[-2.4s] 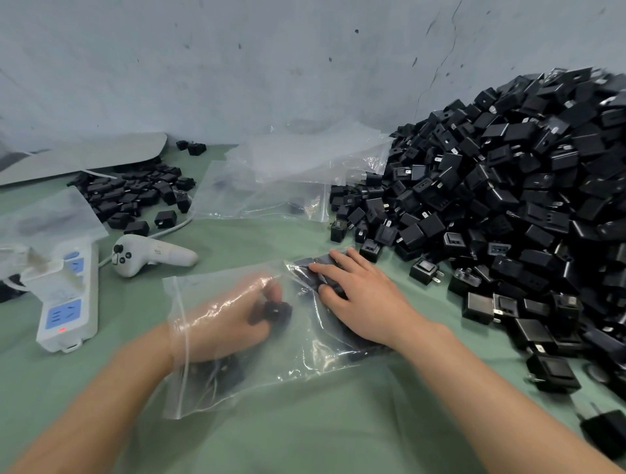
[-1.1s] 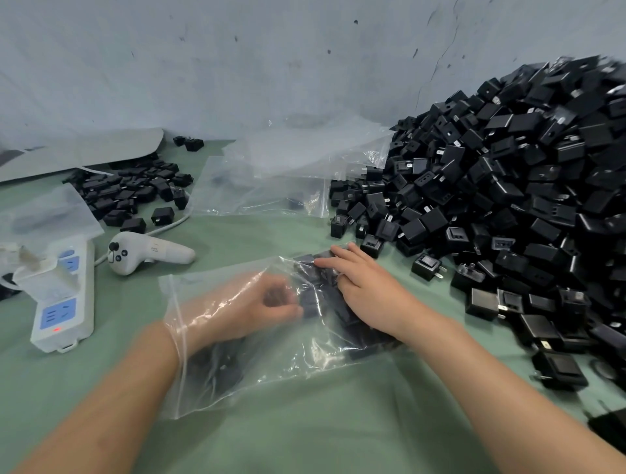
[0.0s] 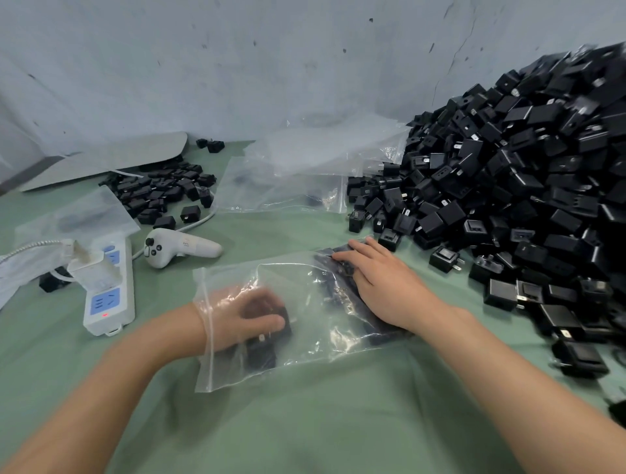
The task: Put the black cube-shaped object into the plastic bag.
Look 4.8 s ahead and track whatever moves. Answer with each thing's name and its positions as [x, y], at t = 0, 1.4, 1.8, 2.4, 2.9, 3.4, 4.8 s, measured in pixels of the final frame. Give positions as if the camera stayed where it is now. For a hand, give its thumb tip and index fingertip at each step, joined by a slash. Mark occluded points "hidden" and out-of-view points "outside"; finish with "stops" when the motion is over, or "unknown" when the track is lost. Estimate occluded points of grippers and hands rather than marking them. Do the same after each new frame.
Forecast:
black cube charger: [272, 321] [328, 308] [336, 305] hidden hidden hidden hidden
black cube charger: [260, 356] [260, 356] [260, 356] [278, 338] [289, 330] [295, 329] [352, 328]
left hand: [283, 323]/[283, 314] [318, 320]/[329, 306] [346, 317]/[323, 309] [276, 354]/[282, 323] [292, 307]/[294, 295] [280, 331]/[289, 318] [332, 315]/[318, 318]

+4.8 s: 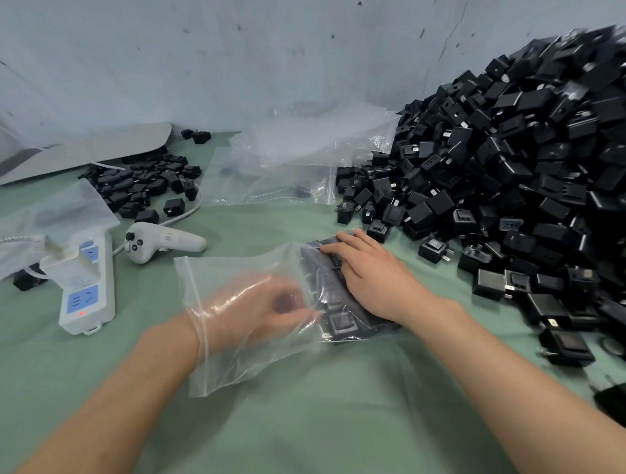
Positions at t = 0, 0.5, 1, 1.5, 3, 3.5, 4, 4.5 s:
black cube charger: hidden [236, 314] [236, 314] [236, 314] [259, 278] [287, 261] stops
left hand: [318, 308]/[304, 312] [162, 263]/[190, 259] [151, 321]/[167, 305] [189, 328]/[208, 309] [248, 281]/[245, 292] [271, 284]/[280, 276] [230, 290]/[259, 288] [78, 317]/[102, 297]
right hand: [344, 258]/[320, 241] [313, 263]/[309, 244] [322, 234]/[319, 214] [305, 244]/[300, 227] [325, 257]/[321, 232] [324, 256]/[321, 233] [337, 230]/[332, 212] [404, 220]/[409, 185]

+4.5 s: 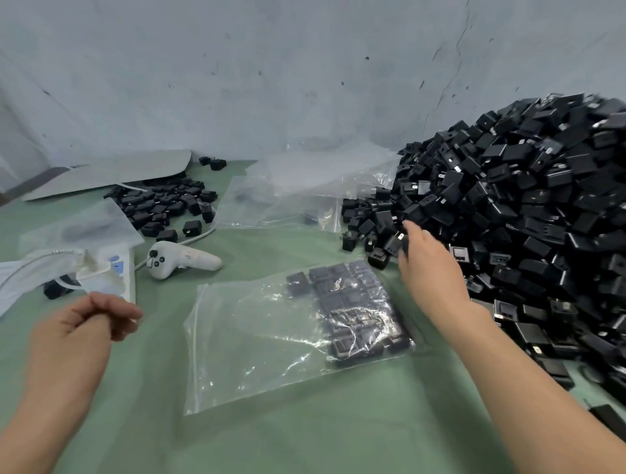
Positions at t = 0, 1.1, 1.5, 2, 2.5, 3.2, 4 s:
black cube charger: hidden [215, 329] [230, 328] [283, 310] [299, 298] stops
left hand: [108, 324]/[132, 308] [221, 325]/[222, 317] [220, 350]/[232, 326] [277, 325]/[277, 305] [287, 309]/[287, 308] [122, 347]/[159, 334] [164, 307]/[197, 296]
right hand: [403, 250]/[408, 220] [326, 282]/[323, 262] [327, 281]/[323, 261] [327, 282]/[323, 262] [328, 282]/[323, 263] [386, 271]/[397, 243] [375, 260]/[382, 247]

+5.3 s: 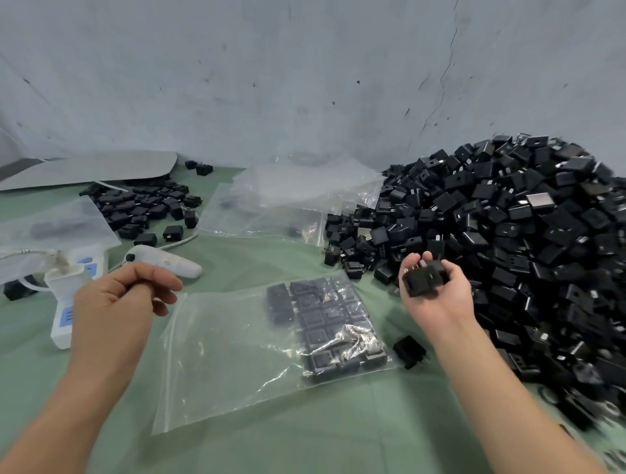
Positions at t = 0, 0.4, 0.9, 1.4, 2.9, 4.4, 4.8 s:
clear zip bag with chargers: [272, 347] [272, 347] [272, 347] [258, 347] [269, 347] [264, 349] [263, 350]
black cube charger: [419, 282] [319, 299] [105, 335] [213, 352] [283, 330] stops
black cube charger: [436, 274] [339, 283] hidden hidden hidden [169, 356] [205, 371]
black cube charger: hidden [340, 302] [330, 302] [322, 302] [320, 303] hidden hidden
left hand: [146, 298]/[177, 282] [331, 309]/[326, 281] [139, 339]/[126, 319] [216, 380]/[228, 329] [280, 335]/[265, 334] [163, 348]/[175, 349] [189, 395]/[206, 347]
right hand: [435, 256]/[424, 253] [337, 264]/[323, 263] [348, 266]/[345, 265] [312, 298]/[310, 288] [311, 301]/[307, 290] [311, 298]/[311, 272] [315, 297]/[306, 282]

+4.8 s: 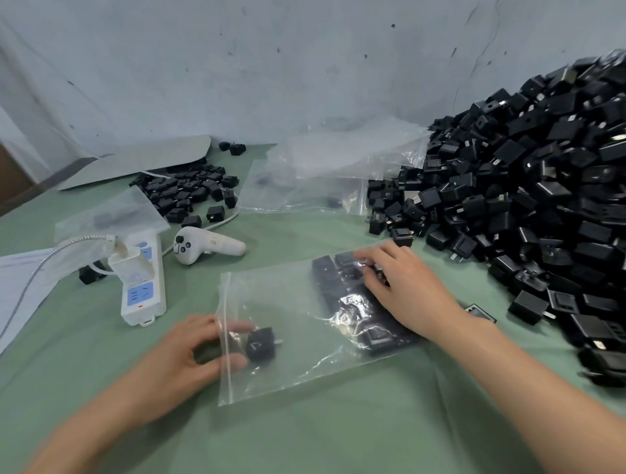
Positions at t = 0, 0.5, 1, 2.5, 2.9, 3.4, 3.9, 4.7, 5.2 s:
black cube charger: [260, 344] [318, 323] [340, 319] stops
black cube charger: hidden hidden hidden [191, 293] [248, 344] [294, 342] [311, 347] [343, 349] [355, 345]
left hand: [247, 367]/[259, 320] [310, 330]/[302, 321] [332, 333]/[331, 315] [201, 302]/[197, 283] [250, 368]/[257, 331] [282, 359]/[294, 331] [298, 353]/[308, 329] [333, 361]/[330, 337] [339, 346]/[330, 349]
right hand: [364, 267]/[353, 252] [367, 269]/[355, 259] [368, 268]/[355, 260] [367, 249]/[359, 229] [371, 273]/[364, 247] [370, 275]/[361, 256] stops

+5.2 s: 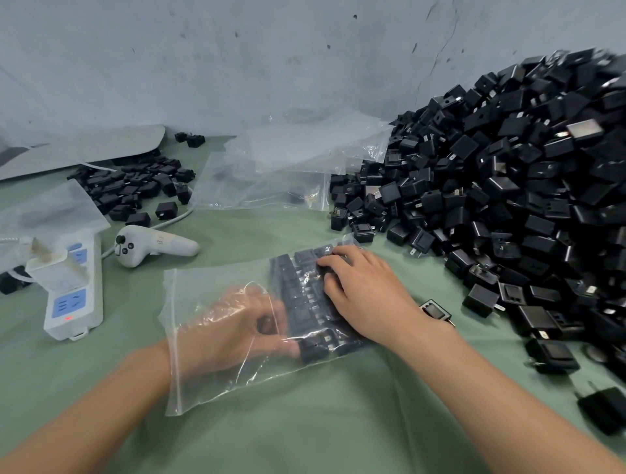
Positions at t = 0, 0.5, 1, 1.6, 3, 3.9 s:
handful of black chargers: hidden hidden hidden [451, 272] [410, 258] [440, 257]
left hand: [295, 349]/[283, 355] [176, 312]/[172, 309] [121, 263]/[125, 266] [130, 271]/[135, 277] [331, 275]/[337, 274] [261, 261]/[282, 269]
right hand: [327, 271]/[318, 255] [379, 251]/[374, 227] [432, 286]/[463, 252] [411, 279]/[421, 267] [416, 216]/[402, 218] [408, 227]/[415, 214]

